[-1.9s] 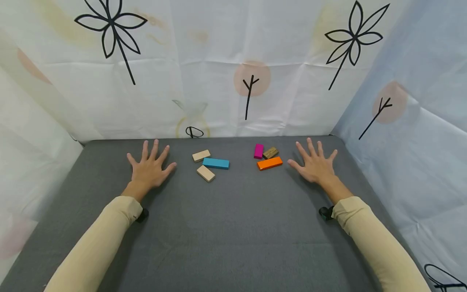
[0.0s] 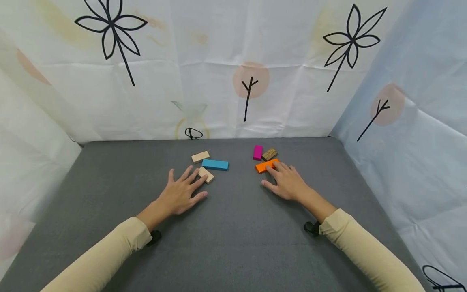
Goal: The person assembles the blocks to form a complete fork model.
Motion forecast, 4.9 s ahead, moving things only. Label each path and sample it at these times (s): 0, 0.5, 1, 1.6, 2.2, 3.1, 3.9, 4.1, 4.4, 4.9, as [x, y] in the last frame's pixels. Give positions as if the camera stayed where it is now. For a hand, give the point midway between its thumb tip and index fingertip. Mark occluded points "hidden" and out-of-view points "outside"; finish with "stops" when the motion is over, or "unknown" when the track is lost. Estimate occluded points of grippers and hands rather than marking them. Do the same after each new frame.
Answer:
long orange block: [268, 165] [264, 175] [259, 181] [258, 184] [250, 195] [240, 206] stops
light wooden block: [206, 174] [210, 178] [214, 180] [214, 180] [217, 180] [227, 180] [234, 182] stops
left hand: [205, 185] [209, 187] [213, 189] [212, 190] [215, 191] [224, 191] [231, 193] stops
right hand: [263, 175] [262, 185] [260, 190] [258, 187] [250, 198] [241, 210] stops

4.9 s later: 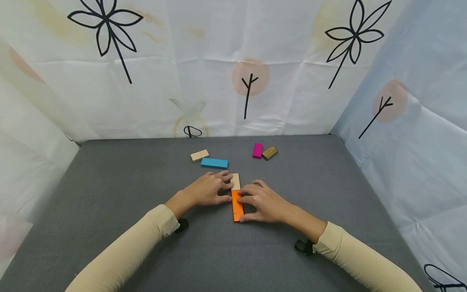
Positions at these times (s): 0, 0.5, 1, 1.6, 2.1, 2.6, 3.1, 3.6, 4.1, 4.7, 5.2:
long blue block: [215, 163] [215, 163] [215, 163] [215, 163] [215, 163] [215, 163] [215, 163] [216, 163] [217, 164] [220, 165] [228, 165]
left hand: [232, 193] [233, 194] [232, 194] [231, 193] [231, 193] [228, 189] [204, 167] unknown

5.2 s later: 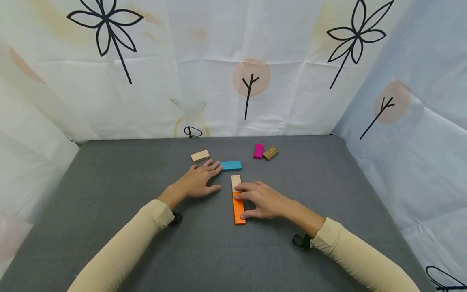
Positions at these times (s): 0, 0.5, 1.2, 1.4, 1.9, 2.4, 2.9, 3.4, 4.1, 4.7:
long blue block: [229, 165] [236, 170] hidden hidden hidden [236, 171] stops
right hand: [237, 209] [237, 208] [237, 208] [237, 208] [236, 209] [237, 193] stops

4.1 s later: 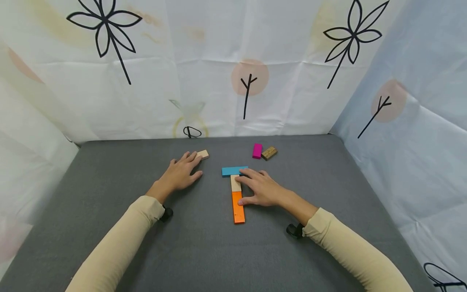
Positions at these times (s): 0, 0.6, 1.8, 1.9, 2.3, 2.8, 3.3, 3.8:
light wooden block: [200, 155] [201, 156] [210, 157] [211, 157] [215, 157] [220, 158] stops
left hand: [200, 165] [198, 164] [208, 166] [209, 166] unknown

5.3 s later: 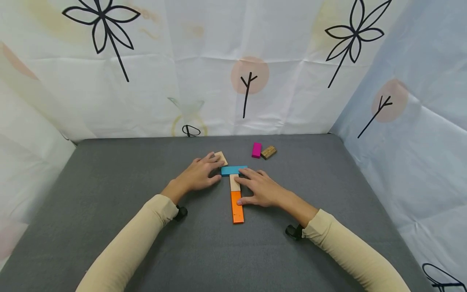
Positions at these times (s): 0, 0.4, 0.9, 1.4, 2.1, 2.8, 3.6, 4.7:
magenta block: [257, 150] [257, 150] [257, 150] [257, 150] [257, 151] [250, 151] [239, 157] [234, 159]
left hand: [221, 170] [226, 181] [232, 191] stops

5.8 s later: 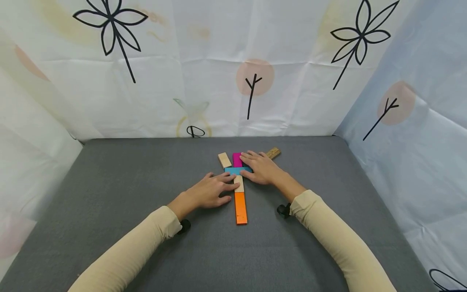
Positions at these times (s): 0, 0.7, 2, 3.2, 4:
brown wooden block: [273, 153] [271, 154] [258, 156] [251, 159] [250, 159]
right hand: [240, 165] [271, 159] [259, 164] [250, 168] [249, 169]

